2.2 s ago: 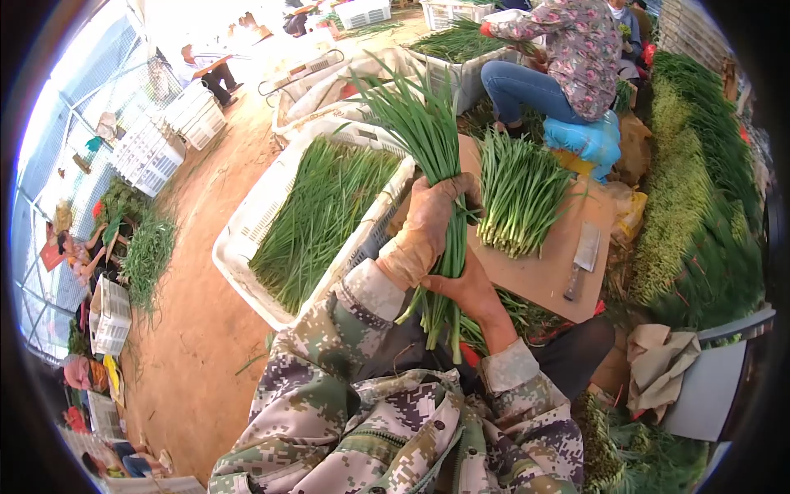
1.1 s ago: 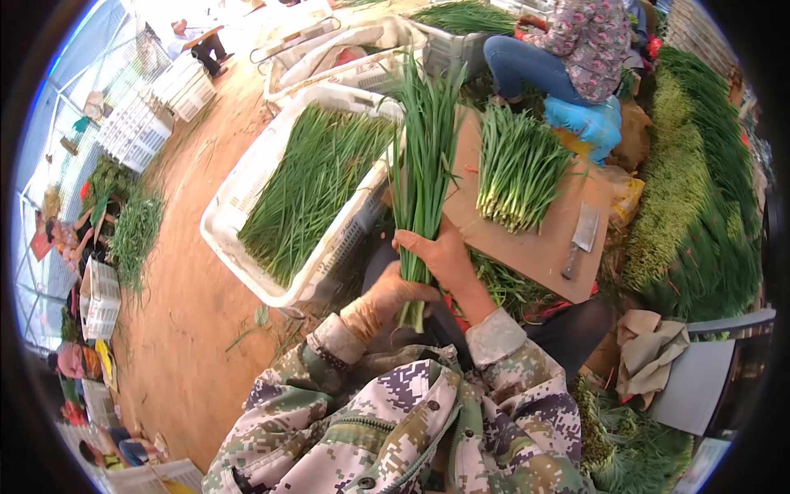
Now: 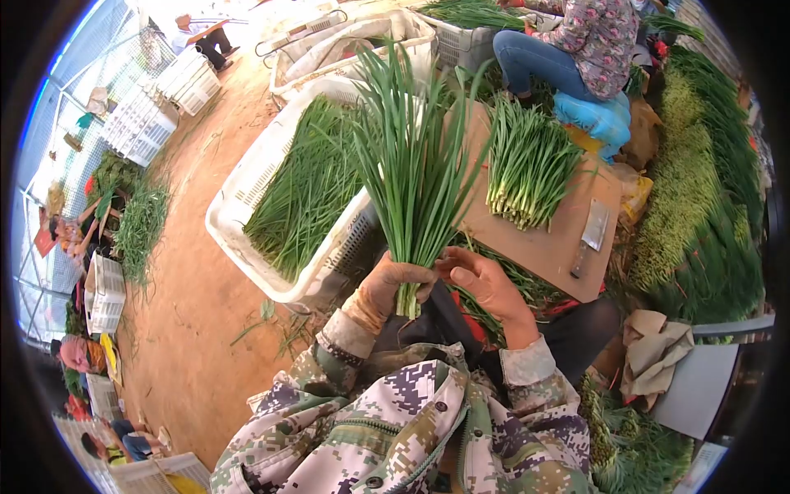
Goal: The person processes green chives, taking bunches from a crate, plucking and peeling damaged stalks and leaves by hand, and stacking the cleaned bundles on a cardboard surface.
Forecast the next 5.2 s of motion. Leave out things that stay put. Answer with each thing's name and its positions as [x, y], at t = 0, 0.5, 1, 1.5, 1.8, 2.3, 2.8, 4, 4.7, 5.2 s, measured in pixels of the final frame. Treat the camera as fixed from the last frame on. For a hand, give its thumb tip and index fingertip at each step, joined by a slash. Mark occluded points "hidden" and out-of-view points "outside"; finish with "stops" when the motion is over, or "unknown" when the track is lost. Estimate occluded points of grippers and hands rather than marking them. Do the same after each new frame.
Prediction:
bunch of green chives: [411, 191] [457, 196] [522, 188] [574, 238] [570, 243] [556, 223] [557, 221] [488, 213] [554, 98] [525, 147]
left hand: [429, 272]/[441, 251] [457, 287]/[459, 271] [466, 287]/[459, 270] [450, 252]/[457, 245] [438, 248]/[455, 256] [457, 223]/[484, 237] [484, 284]/[487, 265] [490, 290]/[493, 281] [554, 136]/[550, 134] [523, 174]/[523, 176]
right hand: [452, 271]/[443, 253] [456, 265]/[450, 237] [468, 242]/[481, 230] [566, 237]/[566, 217] [584, 233]/[580, 215] [542, 221]/[544, 208] [544, 208]/[547, 201] [466, 223]/[467, 225] [551, 245]/[548, 244] [552, 198]/[556, 201]

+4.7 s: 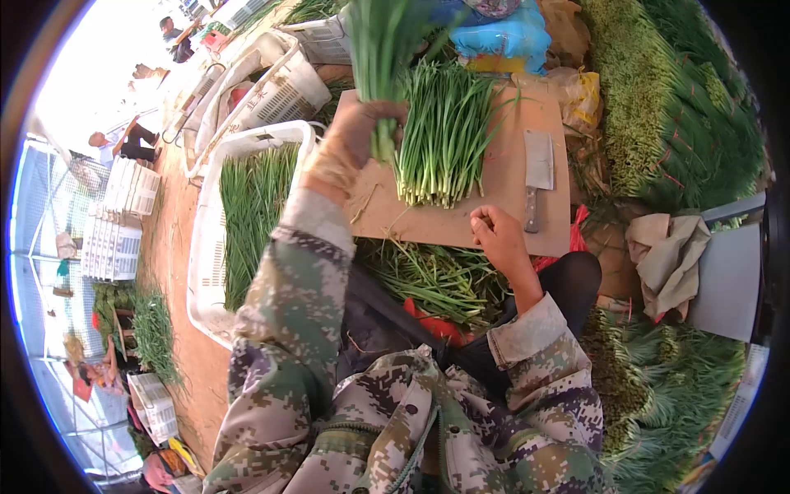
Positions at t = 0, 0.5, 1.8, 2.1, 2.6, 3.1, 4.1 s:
bunch of green chives: [383, 62] [409, 118] hidden hidden hidden hidden hidden
left hand: [402, 107]/[404, 102] [420, 148]/[421, 151] [434, 145]/[394, 137] [454, 156]/[408, 136] [459, 166]/[415, 140] [451, 174]/[436, 165] [383, 185]/[379, 180]
right hand: [474, 219]/[472, 217] [457, 163]/[467, 161] [438, 177]/[448, 182] [477, 154]/[481, 153] [475, 154]/[477, 146] [425, 132]/[417, 128] [412, 125]/[408, 120]

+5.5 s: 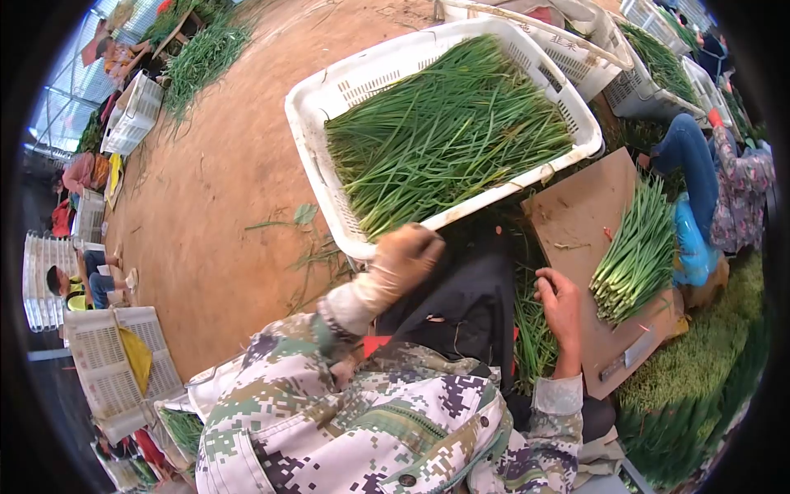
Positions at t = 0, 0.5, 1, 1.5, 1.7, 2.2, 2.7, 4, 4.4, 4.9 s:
bunch of green chives: hidden hidden hidden [419, 153] [420, 149] [417, 144] [393, 104] [539, 182] [512, 200] [499, 201]
single chive leaf: hidden hidden hidden hidden hidden hidden hidden hidden [608, 237] [618, 252]
left hand: [438, 245]/[435, 238] [363, 176]/[357, 164] [380, 207]/[372, 185] [389, 207]/[375, 193] [384, 200]/[376, 190] [368, 197]/[364, 185] [337, 128]/[338, 127] [510, 278]/[526, 275] [505, 269]/[530, 262] [511, 261]/[531, 251]
right hand: [543, 281]/[539, 275] [440, 184]/[441, 181] [444, 184]/[444, 182] [444, 186]/[444, 181] [444, 186]/[444, 183] [445, 186]/[446, 183] [446, 188]/[446, 184] [562, 247]/[540, 239] [562, 248]/[544, 254] [567, 249]/[551, 252]

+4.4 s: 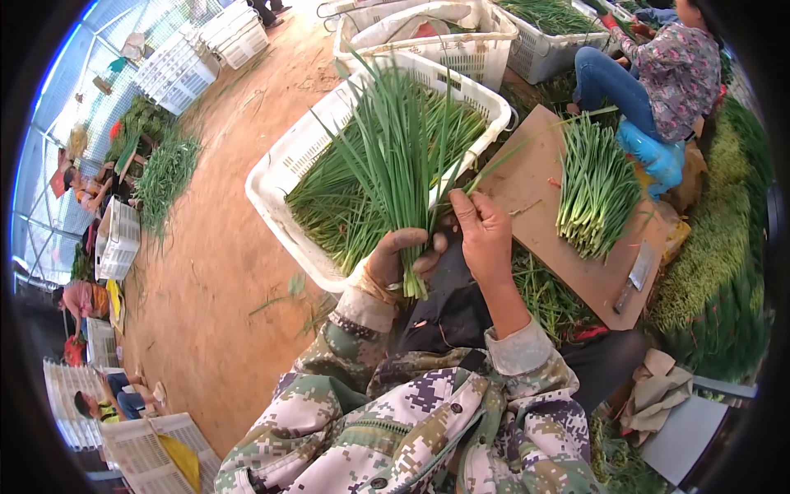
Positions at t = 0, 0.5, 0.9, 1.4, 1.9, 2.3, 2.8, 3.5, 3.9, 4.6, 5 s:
bunch of green chives: [399, 179] [399, 188] [383, 198] [376, 199] [392, 181] [396, 187] [386, 192] [404, 196] [421, 185] [420, 192] [422, 194]
single chive leaf: [496, 163] [520, 172] [513, 168] [498, 228] hidden hidden hidden hidden hidden hidden hidden
single chive stalk: hidden hidden hidden hidden hidden hidden hidden hidden hidden [488, 216] [506, 214]
left hand: [419, 233]/[445, 222] [430, 230]/[451, 216] [418, 222]/[434, 202] [412, 206]/[420, 194] [423, 201]/[434, 188] [426, 205]/[439, 194] [399, 204]/[408, 194] [425, 222]/[446, 221] [455, 227]/[478, 220] [454, 224]/[473, 211] [461, 225]/[480, 217]
right hand: [457, 193]/[449, 207] [469, 195]/[461, 206] [474, 202]/[461, 212] [538, 217]/[523, 221] [512, 305]/[516, 290] [476, 252]/[473, 262] [520, 321]/[528, 315] [477, 260]/[470, 253] [474, 255]/[475, 256] [479, 264]/[487, 263] [505, 248]/[508, 258]

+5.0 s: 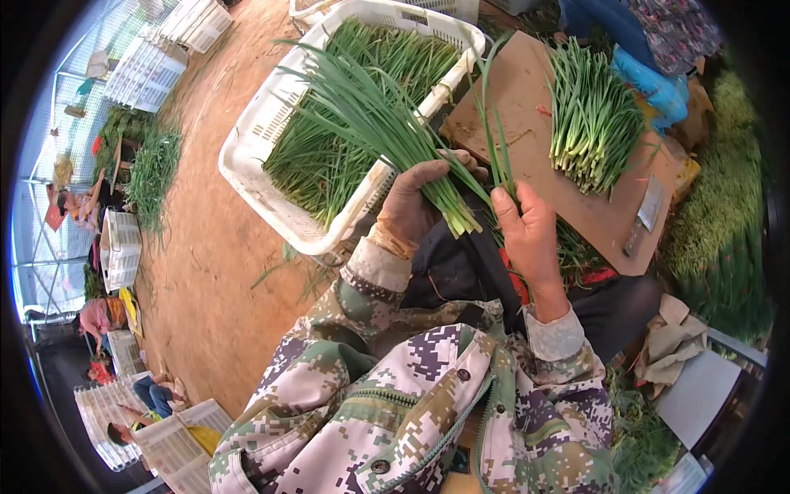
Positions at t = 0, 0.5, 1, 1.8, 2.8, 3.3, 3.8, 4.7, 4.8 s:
bunch of green chives: [393, 136] [402, 135] [398, 135] [405, 124] [424, 141] [420, 143] [421, 136] [402, 123] [421, 122]
single chive stalk: [496, 148] [491, 142] [514, 233] hidden hidden hidden hidden hidden hidden
left hand: [443, 166]/[466, 154] [464, 179]/[474, 163] [434, 164]/[454, 159] [451, 160]/[467, 170] [448, 158]/[467, 163] [447, 162]/[473, 164] [461, 165]/[485, 157] [462, 152]/[471, 147] [463, 152]/[475, 147]
right hand: [499, 189]/[504, 199] [485, 192]/[499, 205] [531, 272]/[537, 265] [521, 269]/[521, 255] [515, 237]/[510, 241] [509, 225]/[504, 236] [552, 216]/[539, 240] [483, 206]/[487, 191] [488, 210]/[490, 197]

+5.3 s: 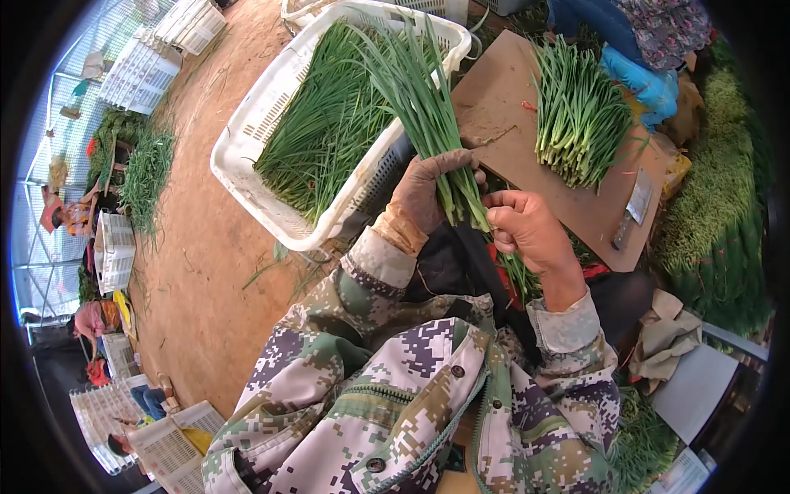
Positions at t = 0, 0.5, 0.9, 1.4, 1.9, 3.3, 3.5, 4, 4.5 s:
bunch of green chives: [426, 123] [434, 133] [427, 124] [419, 111] [419, 127] [419, 123] [396, 109] [503, 98] [467, 64]
left hand: [459, 154]/[464, 146] [466, 161]/[470, 148] [469, 158]/[464, 144] [468, 162]/[464, 145] [440, 152]/[464, 146] [448, 184]/[460, 147] [430, 170]/[443, 130] [436, 163]/[439, 130] [354, 106]/[359, 65]
right hand: [487, 211]/[480, 207] [490, 209]/[488, 219] [477, 219]/[486, 215] [476, 220]/[486, 227] [473, 223]/[486, 237] [632, 217]/[617, 207] [568, 243]/[560, 248] [498, 199]/[494, 171] [429, 211]/[420, 193]

